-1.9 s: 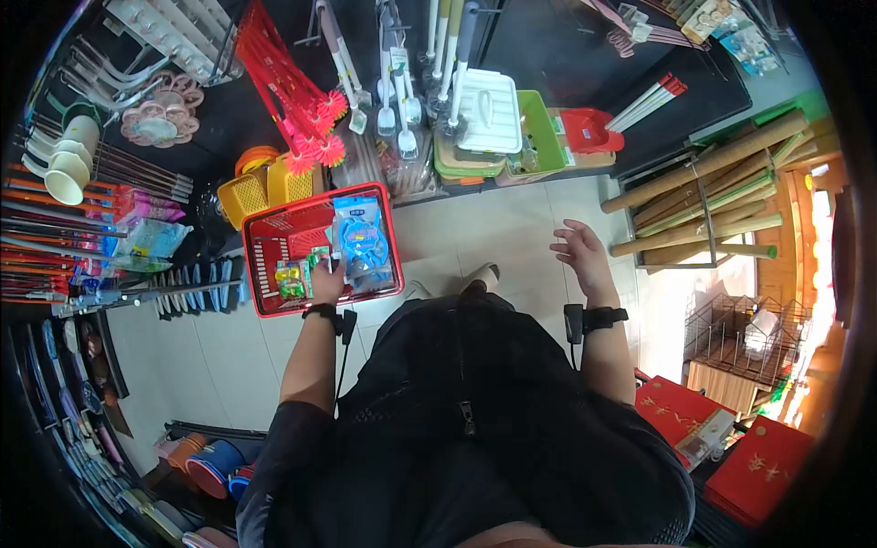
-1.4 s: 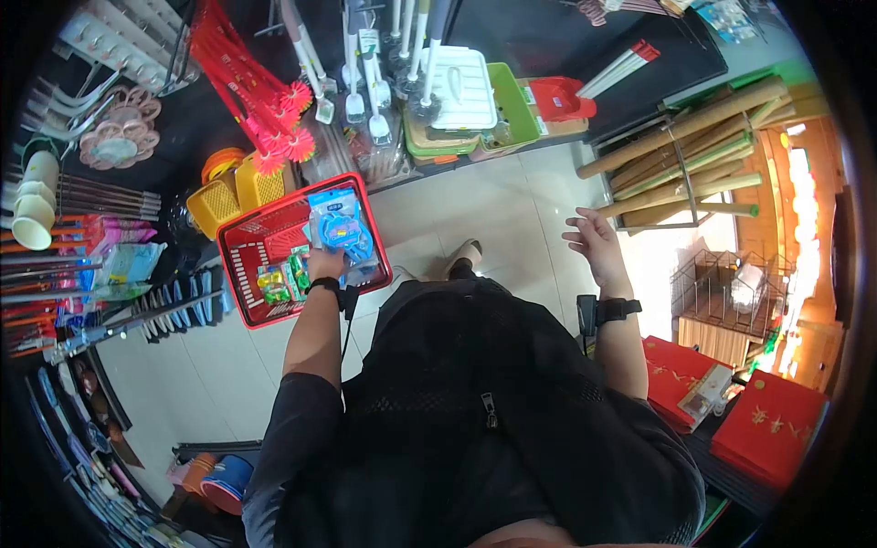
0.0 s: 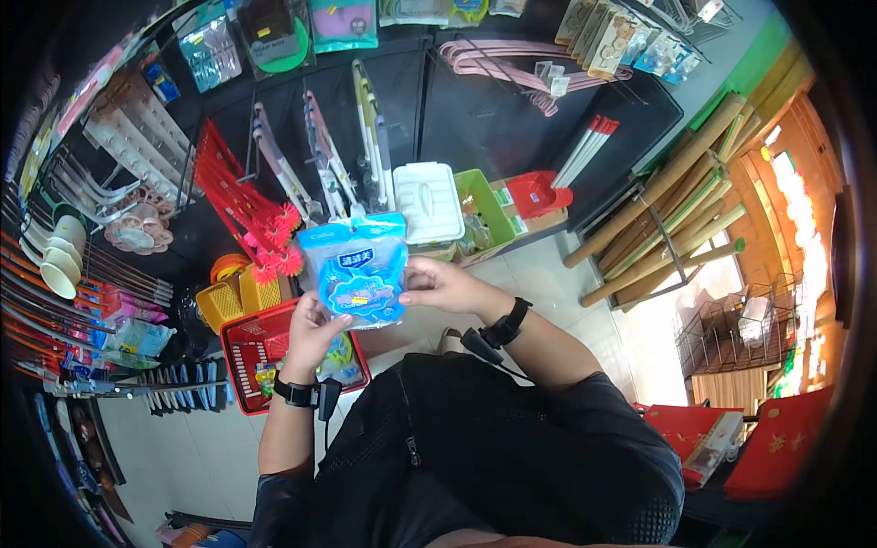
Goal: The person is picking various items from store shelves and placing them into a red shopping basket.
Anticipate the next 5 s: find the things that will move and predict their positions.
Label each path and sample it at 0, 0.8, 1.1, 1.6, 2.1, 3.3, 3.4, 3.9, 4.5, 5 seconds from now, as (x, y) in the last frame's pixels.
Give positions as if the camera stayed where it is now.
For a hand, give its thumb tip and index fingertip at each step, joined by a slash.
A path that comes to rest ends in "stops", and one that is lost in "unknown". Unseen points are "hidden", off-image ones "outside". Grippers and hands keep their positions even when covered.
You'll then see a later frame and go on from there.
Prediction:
blue clothes clip packet: (355, 273) (534, 97) (553, 38) (544, 26) (514, 15) outside (475, 6) stops
green clothes clip packet: (337, 358) (337, 358) (337, 358) (337, 358) (337, 358) (337, 358) (337, 358) (337, 358) (337, 358) (326, 338)
left hand: (349, 314)/(335, 289) (376, 276)/(361, 259) (361, 306)/(344, 296) (365, 297)/(348, 290) (367, 301)/(351, 295) (366, 328)/(352, 325) (367, 330)/(353, 327) (351, 358)/(342, 357) (323, 362)/(307, 359) (329, 352)/(321, 358)
right hand: (402, 299)/(386, 269) (558, 118)/(554, 94) (577, 56)/(569, 44) (568, 36)/(559, 24) (536, 19)/(526, 13) (489, 1)/outside (493, 7)/(502, 4) (543, 114)/(541, 113) (512, 238)/(515, 231) (532, 289)/(536, 280)

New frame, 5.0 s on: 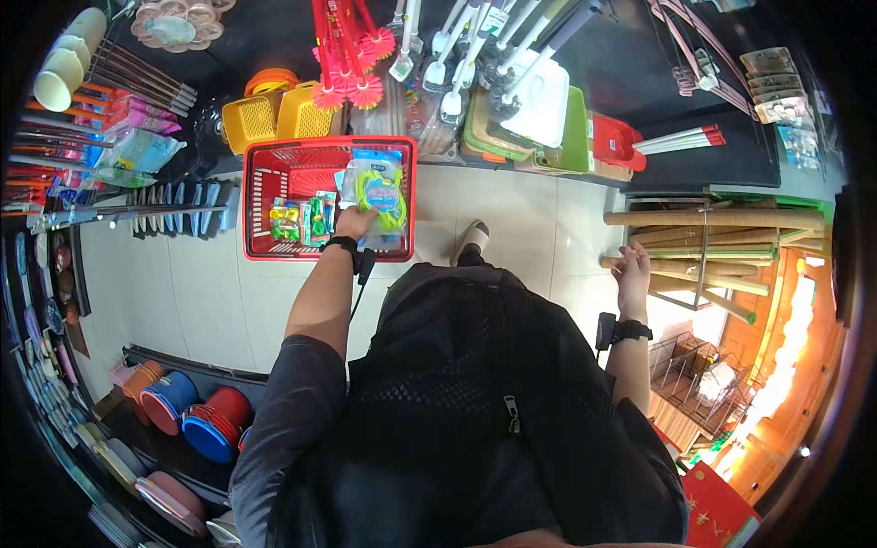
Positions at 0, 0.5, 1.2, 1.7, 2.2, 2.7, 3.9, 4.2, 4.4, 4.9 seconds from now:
green clothes clip packet: (377, 192) (368, 204) (442, 175) (538, 186) (597, 142) (777, 124) (776, 52) (760, 25) (753, 14) (745, 2)
left hand: (375, 209)/(360, 213) (357, 229)/(355, 228) (405, 232)/(401, 205) (476, 226)/(473, 206) (527, 189)/(528, 153) (522, 164)/(510, 127) (499, 175)/(482, 150) (490, 185)/(469, 163) (486, 194)/(462, 175) (474, 207)/(450, 191)
right hand: (628, 247)/(632, 239) (605, 228)/(609, 218) (528, 229)/(517, 187) (556, 225)/(551, 175) (632, 174)/(624, 140) (767, 132)/(763, 114) (762, 41)/(754, 28) (748, 16)/(738, 5) (741, 7)/outside outside

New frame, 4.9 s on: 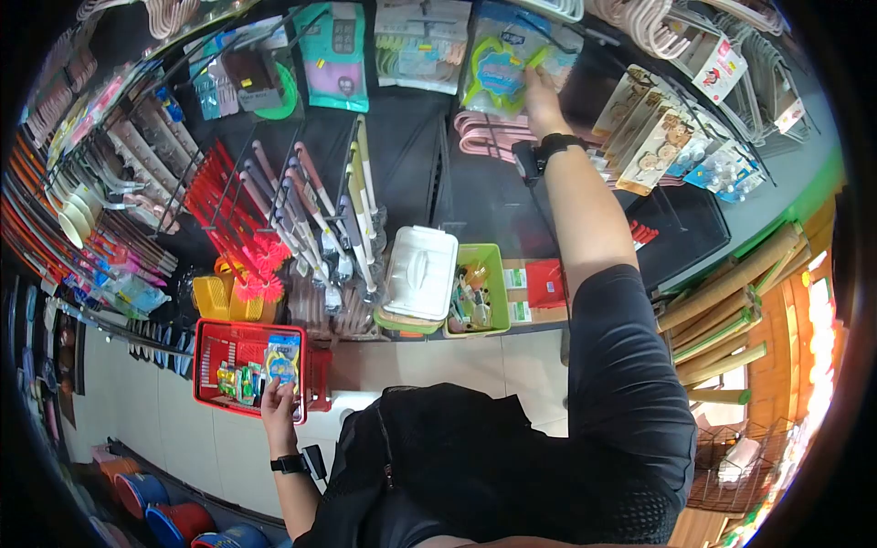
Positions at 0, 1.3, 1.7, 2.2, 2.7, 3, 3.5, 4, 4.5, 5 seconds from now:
yellow clothes clip packet: (282, 363) (282, 363) (282, 363) (280, 367) (245, 371) (234, 357) (247, 355) (258, 349) (353, 304) (542, 169)
left hand: (288, 386)/(278, 373) (269, 381)/(266, 378) (280, 381)/(272, 378) (280, 378)/(278, 382) (242, 390)/(244, 387) (227, 386)/(230, 374) (237, 389)/(242, 369) (254, 377)/(256, 357) (285, 364)/(281, 331) (291, 364)/(283, 344)
right hand: (529, 62)/(533, 60) (486, 368)/(490, 366) (467, 417)/(475, 413) (463, 428)/(471, 424) (409, 395)/(416, 388) (323, 375)/(330, 360) (253, 376)/(257, 349) (269, 368)/(269, 344) (375, 316)/(380, 293) (577, 180)/(576, 160)

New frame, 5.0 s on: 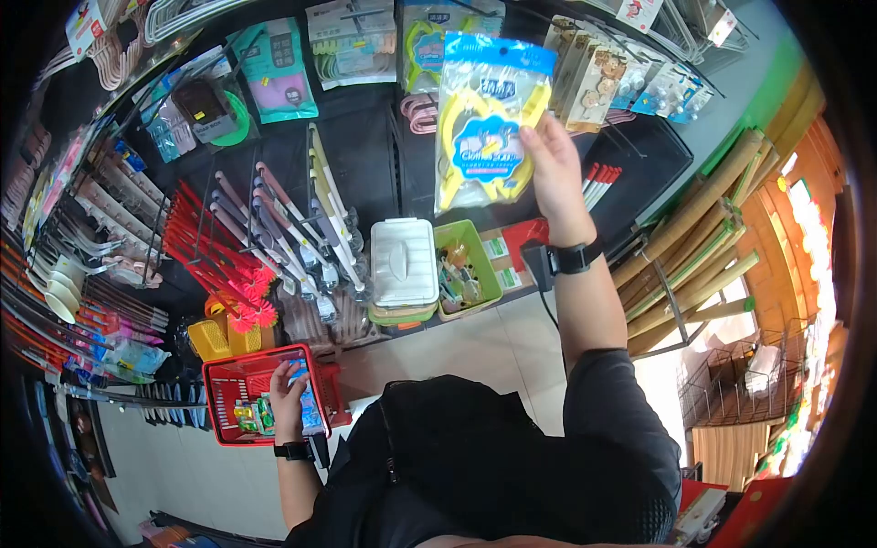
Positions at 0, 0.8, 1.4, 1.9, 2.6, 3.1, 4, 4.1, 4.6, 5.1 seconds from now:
yellow clothes clip packet: (489, 125) (473, 71) (444, 50) (443, 52) (425, 60) stops
blue clothes clip packet: (306, 397) (306, 397) (306, 397) (306, 397) (306, 397) (306, 397) (299, 392) (299, 393) (299, 393) (271, 407)
left hand: (301, 376)/(289, 359) (316, 377)/(299, 363) (315, 387)/(300, 377) (312, 403)/(296, 394) (290, 429)/(281, 423) (292, 417)/(284, 413) (302, 408)/(287, 407) (301, 407)/(288, 407) (301, 407)/(296, 409) (270, 421)/(272, 420)
right hand: (523, 125)/(518, 109) (498, 64)/(493, 59) (465, 41)/(468, 36) (472, 56)/(474, 50) (502, 259)/(499, 259) (440, 356)/(447, 353) (467, 411)/(473, 405) (467, 411)/(473, 406) (457, 412)/(462, 407) (427, 396)/(433, 389)

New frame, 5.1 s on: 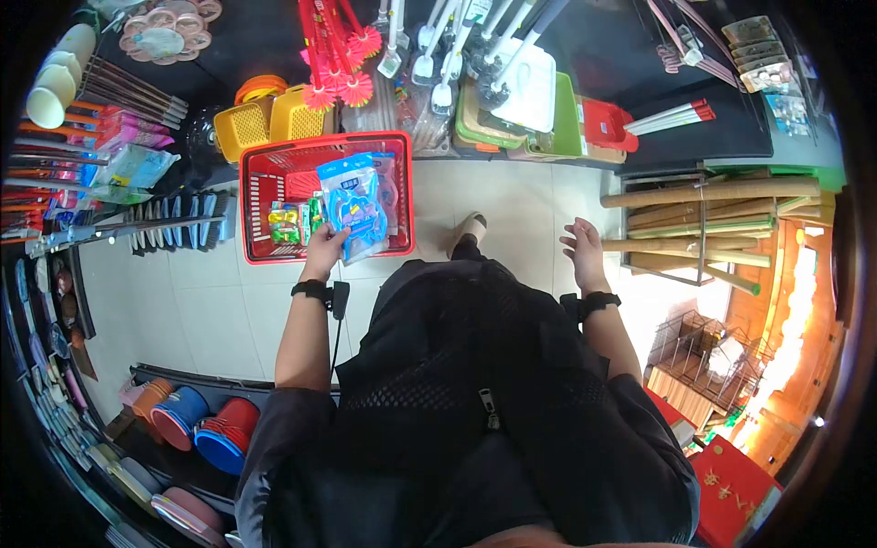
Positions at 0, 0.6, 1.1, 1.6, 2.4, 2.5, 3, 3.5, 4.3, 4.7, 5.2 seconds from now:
blue clothes clip packet: (354, 207) (469, 166) (527, 166) (651, 122) (764, 48) (761, 41) (741, 15) outside outside stops
left hand: (346, 226)/(345, 225) (429, 200)/(427, 185) (486, 195)/(484, 178) (462, 178)/(457, 150) (479, 180)/(465, 163) (481, 179)/(465, 163) (475, 178)/(459, 163) (470, 195)/(451, 180) (437, 215)/(421, 201) (388, 226)/(374, 215) (360, 210)/(352, 210)
right hand: (577, 222)/(575, 217) (530, 193)/(520, 158) (554, 190)/(548, 166) (661, 139)/(665, 120) (772, 59)/(768, 44) (766, 50)/(762, 37) (745, 21)/(739, 10) outside (715, 43)/(713, 37) (672, 140)/(669, 134) (619, 201)/(620, 193)

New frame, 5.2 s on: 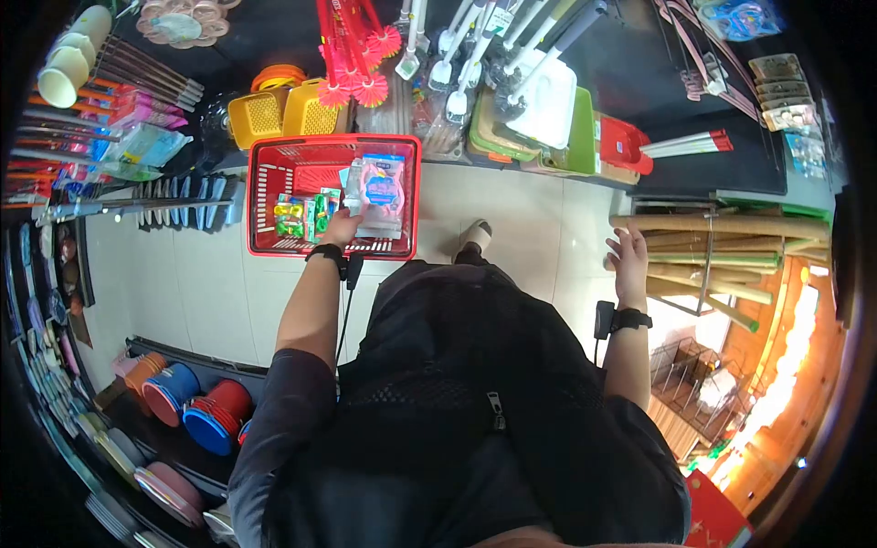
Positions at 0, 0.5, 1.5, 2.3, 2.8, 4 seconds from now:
pink clothes clip packet: (381, 192) (383, 191) (369, 194) (417, 145) (493, 143) (737, 96)
left hand: (364, 213)/(357, 211) (371, 214)/(358, 213) (356, 215)/(352, 220) (350, 216)/(346, 200) (424, 215)/(424, 192) (436, 197)/(431, 171)
right hand: (625, 230)/(626, 222) (621, 279)/(626, 271) (613, 261)/(615, 251) (505, 198)/(499, 158) (523, 177)/(521, 143) (771, 129)/(772, 117)

